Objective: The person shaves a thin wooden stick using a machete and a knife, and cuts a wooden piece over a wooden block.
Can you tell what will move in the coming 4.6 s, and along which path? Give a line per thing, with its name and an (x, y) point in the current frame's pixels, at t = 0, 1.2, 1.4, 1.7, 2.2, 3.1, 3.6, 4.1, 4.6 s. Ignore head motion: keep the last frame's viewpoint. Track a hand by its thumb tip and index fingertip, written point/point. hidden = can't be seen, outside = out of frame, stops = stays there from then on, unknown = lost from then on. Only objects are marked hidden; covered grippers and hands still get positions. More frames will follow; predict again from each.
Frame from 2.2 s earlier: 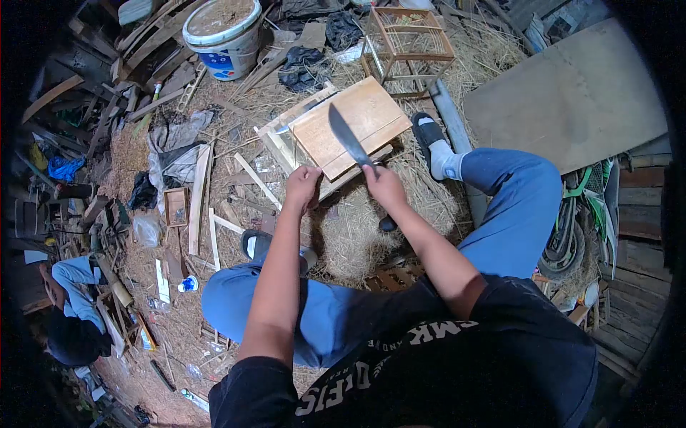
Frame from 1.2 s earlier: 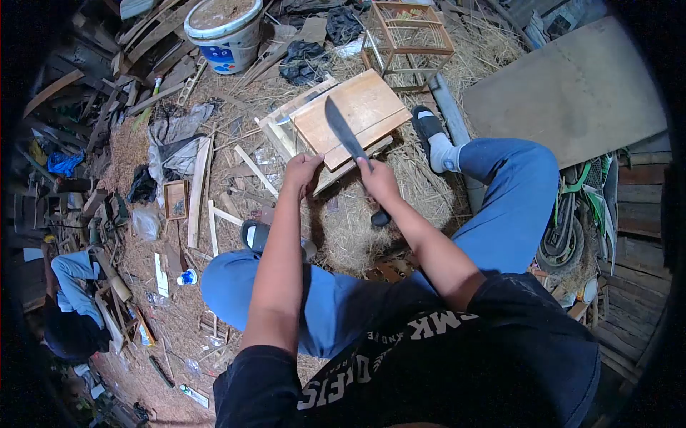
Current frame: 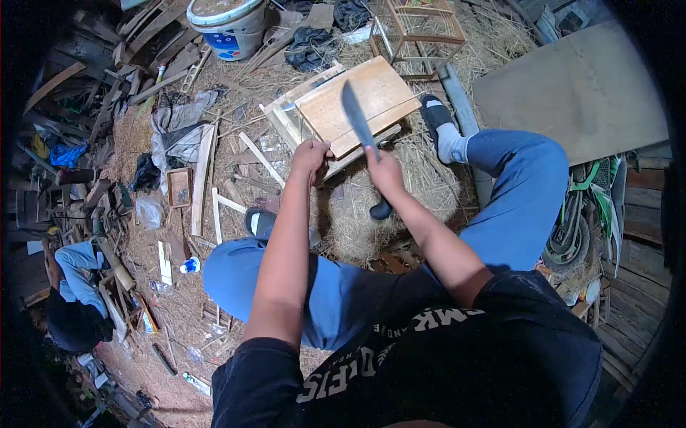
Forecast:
machete with curved black handle: (368, 142) (302, 156) (305, 156) (301, 158) (316, 164) stops
small black-handled knife: hidden hidden hidden hidden (300, 99) (315, 80) (347, 17) outside outside
thin wooden stick: (339, 137) (191, 109) (187, 111) (198, 107) (209, 100) (212, 119) (285, 108) (351, 100) (359, 43)
left hand: (329, 142)/(327, 150) (134, 109)/(138, 113) (134, 111)/(140, 113) (145, 95)/(152, 98) (156, 80)/(162, 82) (187, 67)/(180, 63) (268, 34)/(257, 33) (359, 24)/(340, 14) (356, 38)/(355, 45)
right hand: (368, 147)/(371, 161) (313, 174)/(304, 150) (316, 177)/(308, 152) (309, 170)/(311, 154) (312, 76)/(316, 73) (333, 71)/(330, 68) (360, 39)/(371, 36) (381, 1)/(377, 4) outside

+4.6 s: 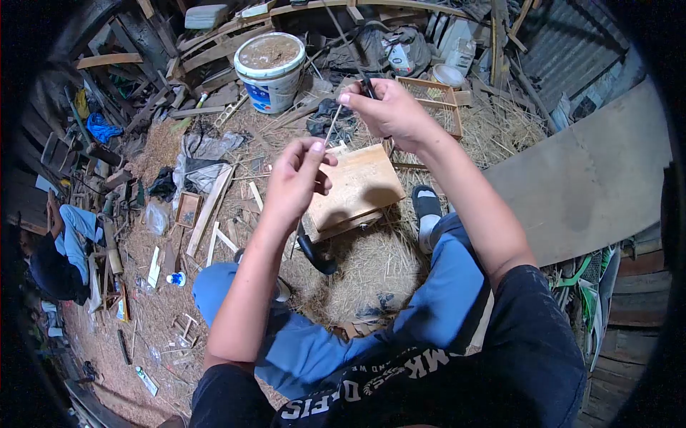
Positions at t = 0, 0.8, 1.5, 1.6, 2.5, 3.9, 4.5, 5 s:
small black-handled knife: (357, 62) (300, 113) (281, 123) (283, 125) (323, 56) (309, 81) (274, 138) (272, 133)
thin wooden stick: (323, 148) (280, 136) (288, 138) (291, 140) (282, 137) (292, 126) (286, 121) (283, 121)
left hand: (320, 144)/(326, 146) (280, 142)/(295, 145) (289, 143)/(304, 147) (291, 147)/(303, 150) (282, 146)/(297, 152) (293, 140)/(303, 141) (285, 148)/(296, 147) (281, 147)/(295, 151)
right hand: (340, 99)/(346, 101) (310, 121)/(315, 110) (312, 127)/(321, 124) (314, 126)/(322, 124) (343, 71)/(352, 81) (321, 114)/(338, 109) (303, 138)/(320, 129) (303, 134)/(327, 124)

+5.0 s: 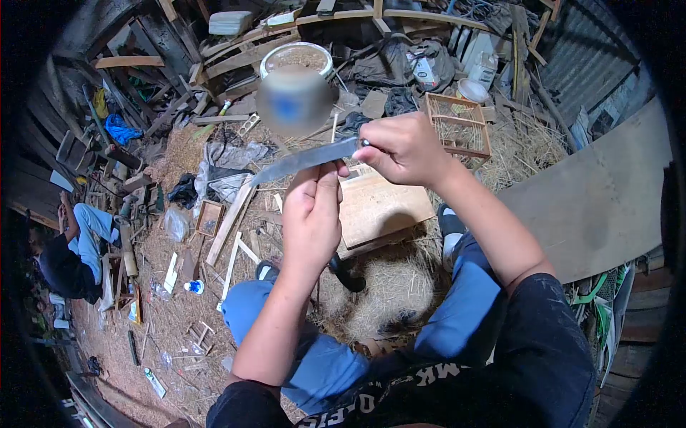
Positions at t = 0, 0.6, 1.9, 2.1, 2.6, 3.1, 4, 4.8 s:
small black-handled knife: (322, 154) (329, 151) (361, 95) (374, 95) (422, 97) (415, 163) (400, 212) (391, 219)
thin wooden stick: (332, 141) (341, 138) (356, 168) (361, 168) (364, 179) (361, 225) (350, 233) (349, 234)
left hand: (331, 169)/(344, 174) (340, 167)/(354, 174) (355, 173)/(363, 179) (360, 174)/(361, 178) (349, 188)/(350, 191) (352, 231)/(349, 232) (340, 234)/(337, 236) (342, 236)/(339, 237)
right hand: (354, 157)/(376, 147) (361, 153)/(384, 147) (376, 126)/(377, 154) (370, 143)/(372, 149) (409, 128)/(416, 134) (409, 188)/(412, 192) (405, 223)/(405, 239) (393, 231)/(394, 248)

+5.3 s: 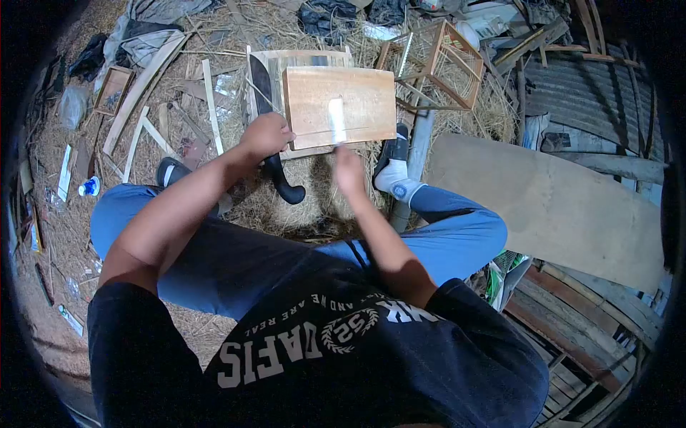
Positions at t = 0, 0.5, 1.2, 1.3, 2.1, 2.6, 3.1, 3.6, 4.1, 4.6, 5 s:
small black-handled knife: (339, 128) (326, 128) (363, 125) (342, 127) (347, 126) (365, 123) (336, 126) (361, 121) (333, 127) (356, 126) (355, 127)
right hand: (343, 145)/(337, 157) (336, 144)/(333, 158) (362, 139)/(352, 153) (344, 144)/(341, 157) (348, 142)/(342, 153) (364, 135)/(360, 151) (339, 141)/(337, 156) (362, 135)/(355, 150) (336, 142)/(335, 155) (356, 139)/(348, 153) (352, 141)/(344, 155)

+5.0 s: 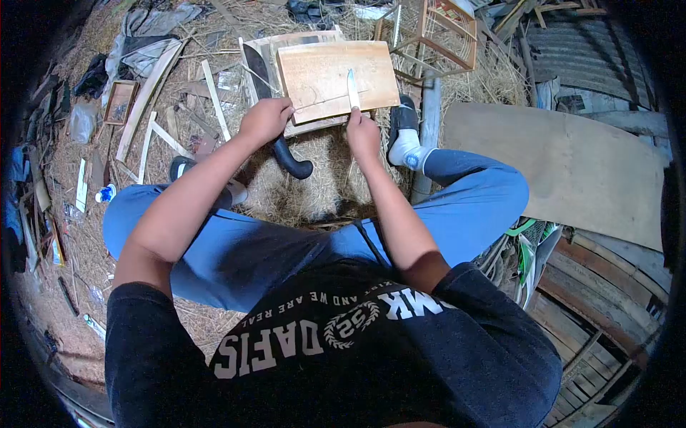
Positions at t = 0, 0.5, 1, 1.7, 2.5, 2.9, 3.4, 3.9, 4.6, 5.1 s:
small black-handled knife: (354, 95) (303, 110) (316, 106) (319, 105) (359, 91) (361, 94) (319, 108) (319, 105) (320, 104) (360, 99)
right hand: (353, 109)/(348, 126) (312, 124)/(314, 140) (330, 116)/(331, 130) (328, 118)/(329, 134) (363, 103)/(358, 120) (361, 107)/(357, 123) (321, 121)/(321, 138) (329, 118)/(332, 134) (333, 118)/(330, 132) (361, 110)/(354, 126)

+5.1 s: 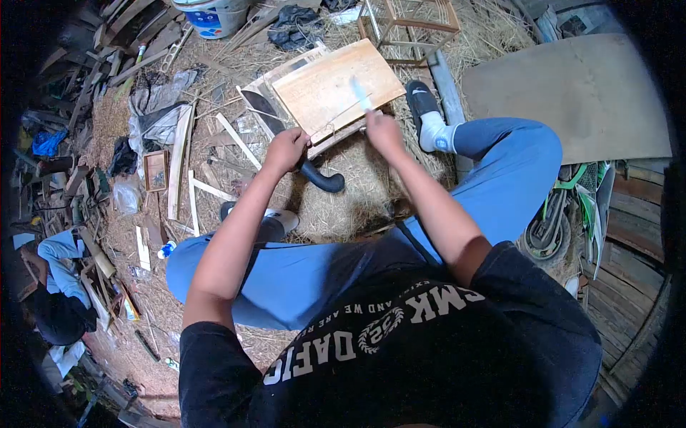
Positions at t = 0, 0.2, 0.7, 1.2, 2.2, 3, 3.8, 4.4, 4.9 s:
small black-handled knife: (363, 101) (328, 123) (340, 114) (336, 117) (371, 60) (443, 53) (318, 130) (331, 116) (332, 117)
thin wooden stick: (315, 132) (315, 132) (315, 132) (316, 132) (265, 33) (299, 91) (308, 128) (312, 126) (314, 126)
left hand: (307, 136)/(304, 142) (308, 135)/(305, 142) (308, 136)/(302, 143) (307, 134)/(302, 143) (278, 46)/(279, 45) (279, 102)/(276, 101) (301, 133)/(298, 136) stops
right hand: (368, 111)/(370, 128) (336, 132)/(342, 148) (350, 124)/(357, 139) (345, 127)/(352, 140) (348, 83)/(341, 94) (426, 78)/(428, 84) (332, 142)/(345, 142) (343, 129)/(353, 141) (346, 130)/(358, 141)

